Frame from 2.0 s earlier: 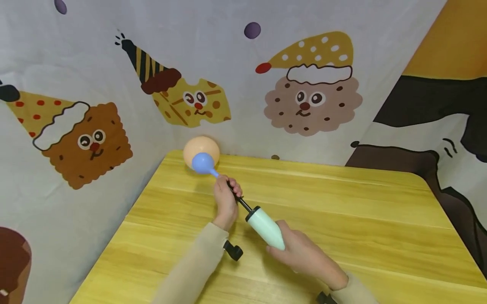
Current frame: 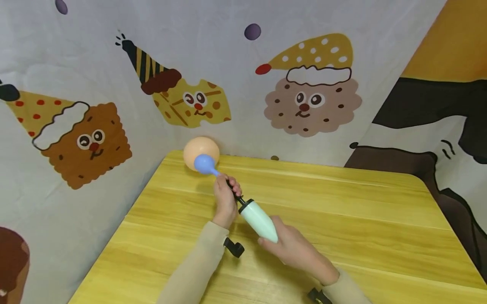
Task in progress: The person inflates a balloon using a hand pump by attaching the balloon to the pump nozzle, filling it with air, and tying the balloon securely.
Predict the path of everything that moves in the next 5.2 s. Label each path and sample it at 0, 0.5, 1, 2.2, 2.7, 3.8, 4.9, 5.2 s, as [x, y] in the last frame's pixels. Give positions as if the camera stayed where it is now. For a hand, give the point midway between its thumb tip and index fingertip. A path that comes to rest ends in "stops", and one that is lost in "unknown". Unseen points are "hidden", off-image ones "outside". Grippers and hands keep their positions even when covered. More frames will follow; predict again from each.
blue balloon: [205, 165] [191, 163] [209, 167] [202, 167] [195, 161] [207, 168] [206, 164] [176, 162]
mint green hand pump: [257, 220] [267, 230] [260, 220] [258, 221] [261, 222] [257, 219] [257, 219] [269, 234]
left hand: [226, 177] [215, 172] [233, 182] [227, 180] [219, 171] [229, 180] [228, 178] [203, 170]
right hand: [263, 231] [273, 241] [266, 233] [265, 235] [268, 235] [264, 234] [262, 236] [274, 247]

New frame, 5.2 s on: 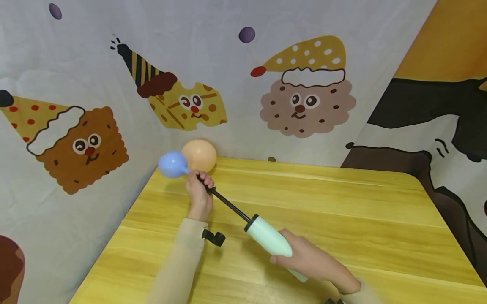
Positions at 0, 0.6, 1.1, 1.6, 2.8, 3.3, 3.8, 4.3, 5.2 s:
blue balloon: [173, 165] [202, 171] [182, 164] [193, 171] [187, 171] [201, 171] [179, 167] [202, 171] [181, 170]
mint green hand pump: [266, 235] [256, 222] [264, 233] [261, 233] [262, 236] [253, 224] [265, 237] [255, 224] [263, 238]
left hand: [200, 173] [226, 184] [209, 176] [218, 184] [213, 184] [224, 186] [206, 178] [229, 188] [210, 182]
right hand: [271, 249] [260, 237] [271, 247] [267, 248] [267, 250] [259, 239] [271, 251] [260, 239] [268, 251]

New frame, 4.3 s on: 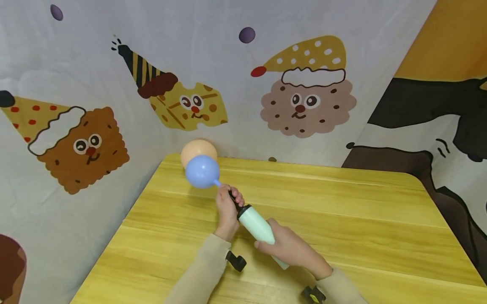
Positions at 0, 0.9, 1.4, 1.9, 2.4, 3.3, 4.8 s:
blue balloon: [202, 171] [182, 170] [204, 170] [175, 165] [203, 168] [183, 166] [174, 161]
mint green hand pump: [256, 224] [263, 238] [256, 222] [269, 232] [263, 224] [274, 241] [272, 231]
left hand: [229, 188] [210, 182] [230, 186] [206, 176] [232, 186] [211, 178] [207, 176]
right hand: [260, 239] [268, 251] [260, 236] [274, 244] [267, 238] [279, 252] [277, 243]

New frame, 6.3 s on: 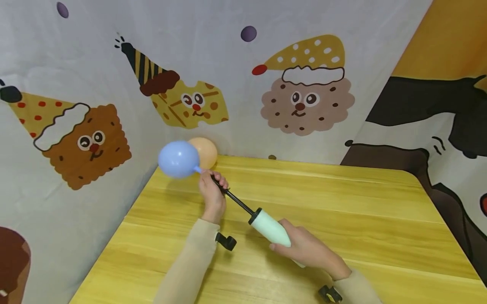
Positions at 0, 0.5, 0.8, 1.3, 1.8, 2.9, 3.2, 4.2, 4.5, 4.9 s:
blue balloon: [179, 160] [203, 163] [198, 158] [183, 159] [205, 165] [189, 162] [202, 165] [181, 160] [197, 162] [195, 160]
mint green hand pump: [269, 227] [261, 217] [260, 216] [267, 230] [261, 218] [263, 222] [261, 218] [265, 225] [260, 219] [258, 216]
left hand: [210, 173] [231, 181] [224, 174] [213, 173] [233, 182] [220, 176] [232, 182] [210, 173] [226, 179] [223, 175]
right hand: [273, 238] [265, 229] [265, 229] [272, 241] [264, 230] [267, 233] [264, 229] [270, 235] [264, 230] [264, 229]

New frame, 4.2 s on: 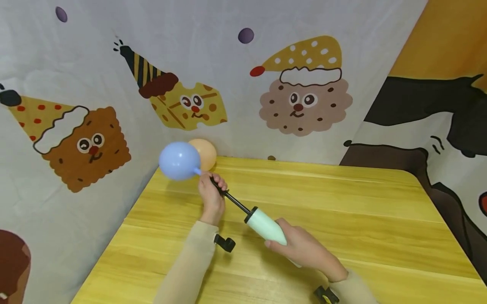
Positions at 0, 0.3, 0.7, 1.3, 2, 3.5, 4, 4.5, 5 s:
blue balloon: [180, 161] [196, 164] [194, 162] [181, 163] [200, 168] [194, 162] [171, 163] [194, 166] [201, 167]
mint green hand pump: [264, 225] [259, 220] [257, 217] [268, 230] [258, 219] [259, 219] [274, 233] [259, 221] [258, 218]
left hand: [209, 174] [225, 180] [222, 176] [212, 176] [229, 183] [223, 178] [204, 174] [225, 181] [231, 181]
right hand: [269, 236] [263, 230] [263, 229] [273, 240] [262, 231] [265, 232] [280, 242] [263, 229] [263, 228]

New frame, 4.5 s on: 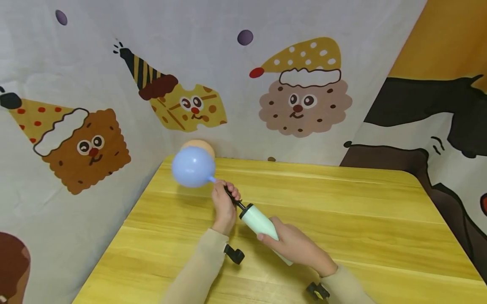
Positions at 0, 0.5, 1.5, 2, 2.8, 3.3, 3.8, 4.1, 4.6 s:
blue balloon: [193, 167] [201, 168] [196, 145] [229, 156] [237, 164] [242, 166] [255, 169] [267, 173] [278, 177]
mint green hand pump: [259, 223] [258, 219] [299, 224] [351, 216] [374, 218] stops
left hand: [224, 183] [231, 183] [221, 177] [235, 191] [239, 199] [243, 201] [253, 206] [262, 209] [273, 215]
right hand: [263, 231] [263, 229] [306, 236] [361, 224] [384, 226] [385, 224] [326, 212] [290, 206] [272, 204]

